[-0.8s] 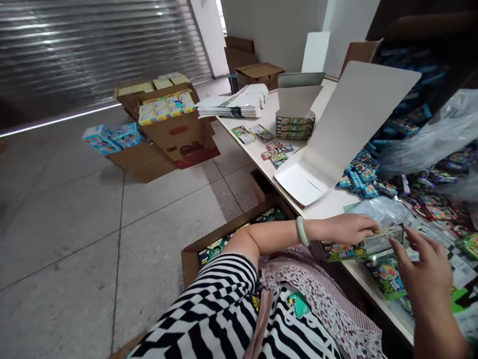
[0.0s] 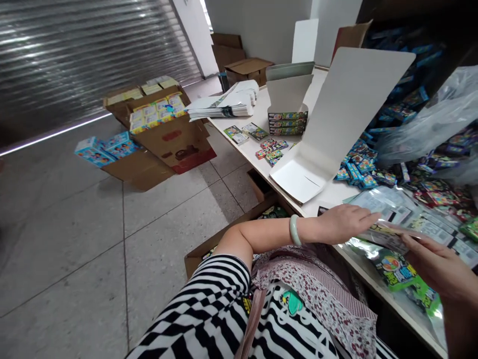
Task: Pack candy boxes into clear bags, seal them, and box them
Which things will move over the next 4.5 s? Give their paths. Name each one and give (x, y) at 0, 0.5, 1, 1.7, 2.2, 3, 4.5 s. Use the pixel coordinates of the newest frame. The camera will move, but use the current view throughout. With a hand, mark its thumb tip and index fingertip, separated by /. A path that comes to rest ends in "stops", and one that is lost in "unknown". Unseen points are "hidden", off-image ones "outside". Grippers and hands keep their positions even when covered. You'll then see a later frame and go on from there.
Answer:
clear package with green and black printed card: (377, 234) (365, 214) (371, 236) (364, 257) (378, 264) (379, 260) (387, 263)
left hand: (360, 223)/(377, 220) (357, 206)/(363, 197) (373, 217)/(370, 205) (371, 219)/(365, 223) (379, 223)/(375, 222) (391, 229)/(381, 227) (392, 227)/(386, 222)
right hand: (395, 234)/(384, 231) (392, 225)/(398, 213) (380, 246)/(379, 248) (402, 247)/(394, 244) (414, 246)/(415, 248) (410, 240)/(408, 246) outside

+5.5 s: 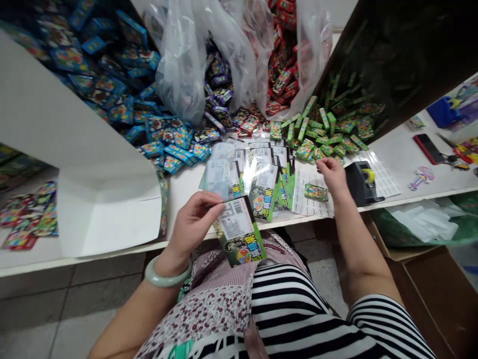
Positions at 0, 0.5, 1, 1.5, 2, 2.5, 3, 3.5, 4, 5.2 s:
clear package with green and black printed card: (239, 230) (232, 242) (234, 242) (215, 204) (225, 195) (227, 197) (215, 201) (236, 201) (235, 202) (222, 193)
small green candy box: hidden hidden hidden hidden (344, 161) (267, 182) (242, 196) (277, 184) (264, 198) hidden
left hand: (224, 204)/(220, 204) (223, 211)/(223, 212) (230, 208)/(220, 208) (185, 188)/(183, 181) (207, 207)/(195, 194) (231, 204)/(236, 199) (229, 200)/(233, 189) (242, 214)/(232, 181) (233, 219)/(232, 184) (233, 211)/(219, 175)
right hand: (313, 161)/(311, 166) (214, 210)/(228, 207) (219, 207)/(228, 202) (275, 173)/(271, 169) (339, 162)/(337, 156) (270, 183)/(272, 180) (257, 206)/(248, 204) (273, 201)/(265, 171) (267, 209)/(251, 186) (255, 144)/(252, 140)

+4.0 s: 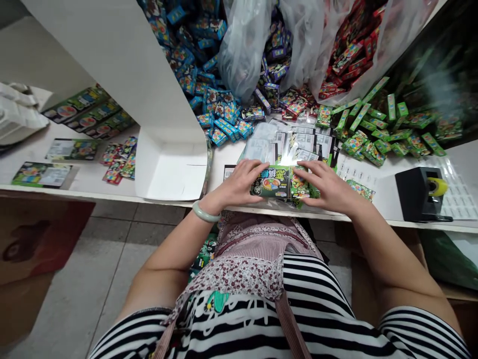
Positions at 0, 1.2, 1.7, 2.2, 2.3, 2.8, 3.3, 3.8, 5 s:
clear package with green and black printed card: (269, 182) (259, 170) (253, 170) (252, 170) (251, 169) (265, 171) (261, 166) (252, 163) (253, 174)
small red candy box: hidden hidden (297, 103) (301, 150) (302, 148) (292, 165) (280, 156) hidden hidden
small purple candy box: hidden hidden hidden hidden hidden hidden hidden (272, 89) (299, 166)
left hand: (264, 198)/(269, 163) (265, 191)/(260, 152) (257, 188)/(249, 151) (257, 189)/(249, 151) (257, 189)/(250, 151) (264, 190)/(264, 153) (265, 189)/(259, 150) (260, 184)/(249, 144) (259, 194)/(253, 156)
right hand: (300, 195)/(289, 169) (300, 126)/(296, 122) (298, 103)/(297, 103) (301, 143)/(301, 132) (299, 157)/(300, 134) (296, 179)/(280, 157) (278, 180)/(274, 148) (271, 94)/(275, 82) (300, 180)/(295, 156)

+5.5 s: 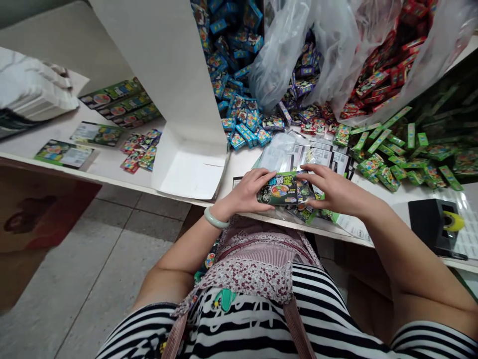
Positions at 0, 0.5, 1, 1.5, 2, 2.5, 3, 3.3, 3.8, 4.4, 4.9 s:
clear package with green and black printed card: (276, 189) (276, 184) (261, 178) (247, 173) (276, 182) (283, 196) (286, 193) (294, 218) (299, 224) (296, 227) (294, 226)
small blue candy box: hidden hidden (253, 123) (299, 151) (318, 183) (311, 198) hidden hidden hidden hidden hidden
left hand: (274, 211)/(279, 172) (278, 208)/(278, 169) (268, 208)/(258, 164) (259, 200)/(247, 160) (275, 201)/(271, 165) (276, 217)/(284, 178) (288, 212)/(279, 177) (285, 205)/(278, 176) (284, 193)/(284, 190) (293, 193)/(288, 193) (288, 201)/(288, 199)
right hand: (308, 201)/(295, 181) (298, 192)/(290, 177) (249, 124)/(258, 114) (305, 155)/(304, 149) (313, 193)/(318, 171) (315, 210)/(302, 187) (300, 197)/(301, 180) (307, 195)/(318, 177) (310, 195)/(311, 195) (303, 196)/(309, 196) (313, 203)/(309, 198)

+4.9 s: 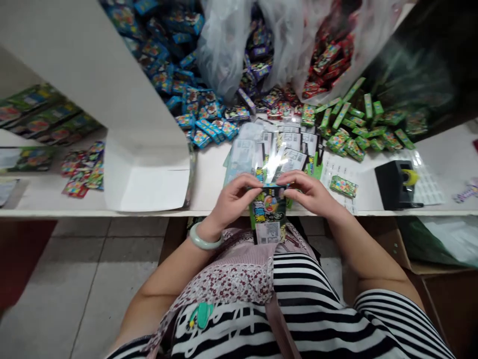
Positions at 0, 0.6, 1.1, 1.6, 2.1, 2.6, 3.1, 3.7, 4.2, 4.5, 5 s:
clear package with green and black printed card: (268, 213) (271, 210) (271, 209) (272, 214) (268, 212) (167, 167) (161, 163) stops
clear package with green and black printed card: (286, 181) (286, 181) (286, 181) (286, 181) (286, 181) (286, 181) (286, 181) (287, 182) (295, 181) (267, 188) (268, 208)
left hand: (261, 190)/(261, 188) (259, 184)/(258, 184) (260, 184)/(258, 182) (268, 186)/(267, 186) (271, 185)/(263, 183) (162, 192)/(155, 171) (186, 180)/(182, 160) (281, 198)/(275, 167) (274, 188)/(281, 173) (249, 187)/(255, 176) (259, 184)/(257, 168)
right hand: (287, 187)/(282, 184) (330, 154)/(328, 151) (334, 155)/(331, 156) (270, 182)/(277, 185) (265, 181)/(272, 179) (277, 163)/(279, 162) (286, 179)/(287, 178) (288, 168)/(295, 157) (311, 179)/(305, 179) (288, 183)/(283, 170) (279, 205)/(288, 197)

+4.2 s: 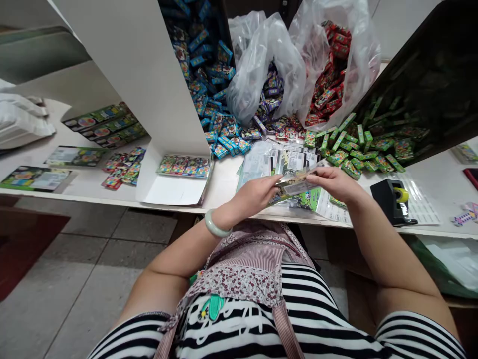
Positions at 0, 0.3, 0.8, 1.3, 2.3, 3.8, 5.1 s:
clear package with green and black printed card: (295, 183) (272, 188) (272, 208) (272, 218) (266, 208) (277, 175) (292, 165)
white sheet of round stickers: (334, 205) (334, 205) (334, 205) (334, 205) (334, 205) (334, 205) (339, 177)
left hand: (277, 190)/(284, 179) (257, 188)/(262, 180) (265, 185)/(264, 174) (258, 191)/(256, 187) (264, 182)/(258, 184) (263, 161)/(261, 158) (336, 152)/(334, 151)
right hand: (306, 181)/(303, 184) (289, 182)/(285, 174) (281, 203)/(289, 201) (281, 195)/(278, 190) (274, 185)/(278, 186) (346, 189)/(351, 180) (364, 166)/(365, 163)

